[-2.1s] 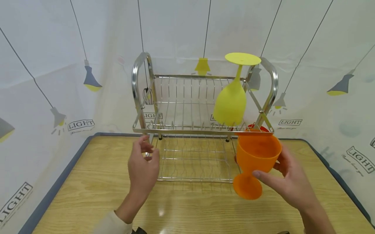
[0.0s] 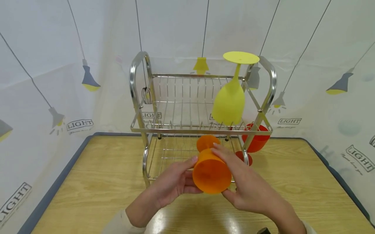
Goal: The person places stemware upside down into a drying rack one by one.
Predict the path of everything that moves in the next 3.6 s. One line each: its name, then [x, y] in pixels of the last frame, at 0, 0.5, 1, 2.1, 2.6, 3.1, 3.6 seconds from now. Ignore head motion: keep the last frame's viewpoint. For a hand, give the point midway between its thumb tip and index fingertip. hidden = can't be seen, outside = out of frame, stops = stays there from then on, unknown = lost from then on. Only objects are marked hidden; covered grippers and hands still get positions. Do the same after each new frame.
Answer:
orange plastic goblet: [211, 166] [211, 167] [206, 165] [197, 166] [196, 166] [209, 164] [209, 163]
left hand: [202, 159] [202, 161] [201, 160] [203, 166] [205, 172] [203, 165] [204, 167]
right hand: [216, 167] [214, 169] [209, 169] [205, 174] [205, 168] stops

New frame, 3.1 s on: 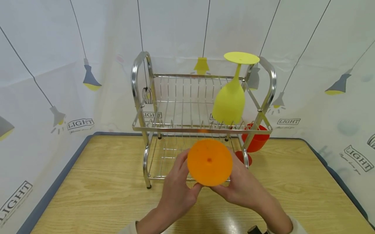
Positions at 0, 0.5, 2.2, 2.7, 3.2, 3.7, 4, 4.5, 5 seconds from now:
orange plastic goblet: [210, 163] [210, 162] [222, 136] [227, 127] [225, 94] [216, 76] [213, 75] [204, 81] [200, 86]
left hand: [204, 164] [204, 166] [156, 138] [146, 130] [145, 126] [148, 127] stops
right hand: [207, 165] [206, 165] [218, 141] [232, 139] [222, 104] [213, 86] [212, 84] [204, 87] [200, 90]

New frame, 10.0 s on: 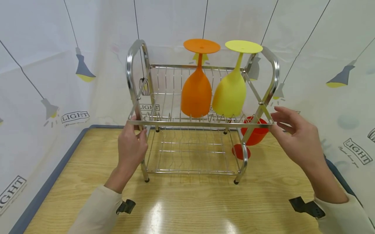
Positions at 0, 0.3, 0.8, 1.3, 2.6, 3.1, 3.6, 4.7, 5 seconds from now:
red plastic goblet: [253, 135] [253, 135] [253, 135] [253, 135] [253, 134] [257, 131] [265, 127] [272, 139] [271, 142]
right hand: [268, 115] [263, 122] [260, 127] [258, 126] [252, 129] [258, 124] [265, 118] [273, 128] [273, 131]

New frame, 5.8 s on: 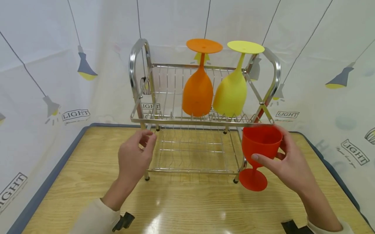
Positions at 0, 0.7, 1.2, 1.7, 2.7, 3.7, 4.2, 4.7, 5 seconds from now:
red plastic goblet: [260, 151] [234, 162] [208, 171] [211, 170] [197, 162] [184, 136] [160, 88] [150, 57] [154, 60]
left hand: [158, 135] [197, 163] [203, 157] [204, 160] [203, 162] [197, 140] [174, 103] [159, 66] [160, 66]
right hand: [257, 138] [232, 153] [212, 167] [214, 172] [211, 171] [241, 137] [255, 129] [247, 124] [247, 123]

